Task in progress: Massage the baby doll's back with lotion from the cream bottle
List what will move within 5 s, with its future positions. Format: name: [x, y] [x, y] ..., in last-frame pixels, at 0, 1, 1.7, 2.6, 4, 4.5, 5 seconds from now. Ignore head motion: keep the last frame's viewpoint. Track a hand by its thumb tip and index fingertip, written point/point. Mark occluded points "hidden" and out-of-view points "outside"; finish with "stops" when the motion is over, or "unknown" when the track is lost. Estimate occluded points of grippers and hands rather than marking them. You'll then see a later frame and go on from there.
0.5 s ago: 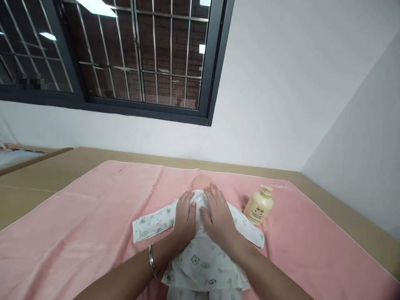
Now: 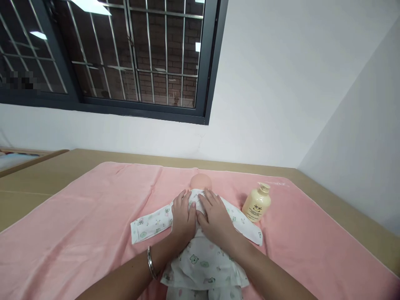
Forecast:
baby doll in white patterned pajamas: [200, 238] [207, 232] [205, 235] stops
left hand: [192, 202]/[192, 192] [196, 183]/[198, 185] [245, 181]/[254, 185] [206, 192]/[221, 195] [171, 183]/[191, 161] unknown
right hand: [199, 210]/[198, 195] [239, 193]/[238, 180] [257, 188]/[255, 186] [248, 181]/[254, 173] outside/[181, 228] [228, 238]/[203, 202] outside/[170, 235]

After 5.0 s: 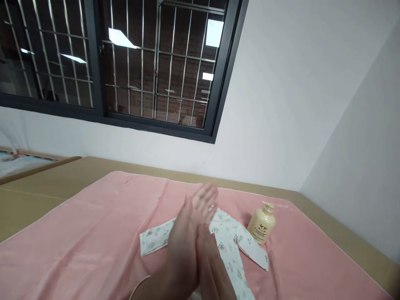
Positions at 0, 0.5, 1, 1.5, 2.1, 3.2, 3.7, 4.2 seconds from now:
baby doll in white patterned pajamas: [217, 250] [210, 247] [209, 247] [210, 247] [208, 247] [209, 250] [209, 255] [206, 255]
left hand: [190, 194]/[210, 187] [207, 202]/[208, 195] [205, 213]/[206, 205] [206, 215]/[207, 206] [205, 215]/[206, 207] [206, 216]/[205, 210] [209, 220]/[210, 216] [208, 217]/[206, 209]
right hand: [185, 296]/[198, 237] [216, 221]/[211, 207] [213, 219]/[211, 209] [215, 222]/[211, 212] [211, 222]/[208, 210] [214, 219]/[216, 212] stops

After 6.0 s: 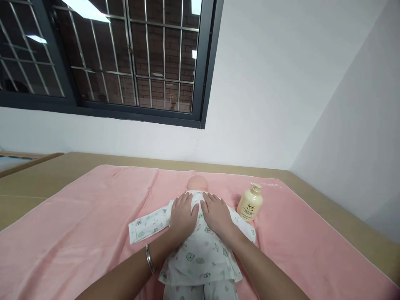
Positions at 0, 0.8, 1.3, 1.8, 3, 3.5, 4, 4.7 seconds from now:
baby doll in white patterned pajamas: [199, 236] [200, 236] [201, 236] [200, 236] [198, 236] [198, 237] [198, 236] [197, 225]
left hand: [195, 204]/[194, 196] [195, 205]/[199, 198] [196, 205]/[199, 198] [195, 203]/[197, 198] [190, 203]/[190, 192] [188, 204]/[187, 192] [193, 204]/[194, 195] [232, 177]/[246, 184]
right hand: [203, 201]/[203, 194] [201, 201]/[199, 193] [202, 204]/[197, 197] [201, 207]/[199, 200] [198, 208]/[197, 192] [198, 207]/[197, 192] [200, 208]/[195, 200] [258, 188]/[254, 180]

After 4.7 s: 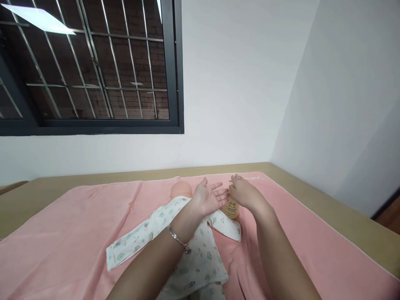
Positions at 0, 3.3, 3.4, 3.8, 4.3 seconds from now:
baby doll in white patterned pajamas: [189, 239] [189, 239] [189, 239] [189, 239] [181, 231]
right hand: [233, 184]/[231, 177] [159, 249]/[154, 222] [156, 249]/[149, 234] [163, 238]/[160, 216] [171, 229]/[163, 212]

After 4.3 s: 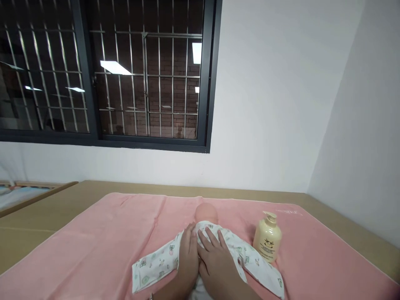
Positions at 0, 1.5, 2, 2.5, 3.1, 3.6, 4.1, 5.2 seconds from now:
baby doll in white patterned pajamas: [206, 265] [207, 269] [211, 270] [211, 281] stops
left hand: [194, 231]/[195, 224] [198, 235]/[203, 228] [199, 235]/[202, 228] [200, 231]/[200, 226] [202, 233]/[201, 226] [206, 238]/[205, 228] [206, 239]/[205, 229] [204, 239]/[207, 234]
right hand: [199, 260]/[191, 237] [207, 240]/[208, 225] [220, 233]/[221, 242] [211, 249]/[215, 233] [210, 246]/[212, 232] [212, 247]/[210, 237] [213, 240]/[213, 233] [214, 245]/[211, 245]

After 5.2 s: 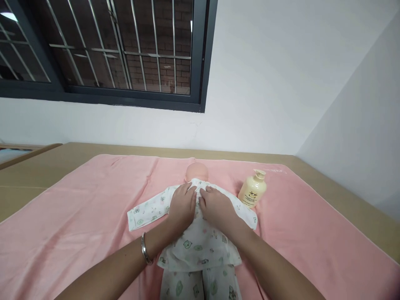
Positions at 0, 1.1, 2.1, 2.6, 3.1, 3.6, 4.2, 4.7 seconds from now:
left hand: [194, 192]/[197, 188] [194, 191]/[194, 183] [194, 191]/[198, 183] [193, 191]/[196, 183] [192, 191]/[190, 180] [182, 191]/[180, 177] [181, 190]/[180, 177] [181, 185]/[180, 173]
right hand: [202, 197]/[200, 196] [199, 195]/[197, 189] [201, 192]/[195, 183] [201, 191]/[197, 183] [205, 187]/[205, 184] [194, 194]/[193, 180] [193, 210]/[194, 194] [215, 231]/[211, 236]

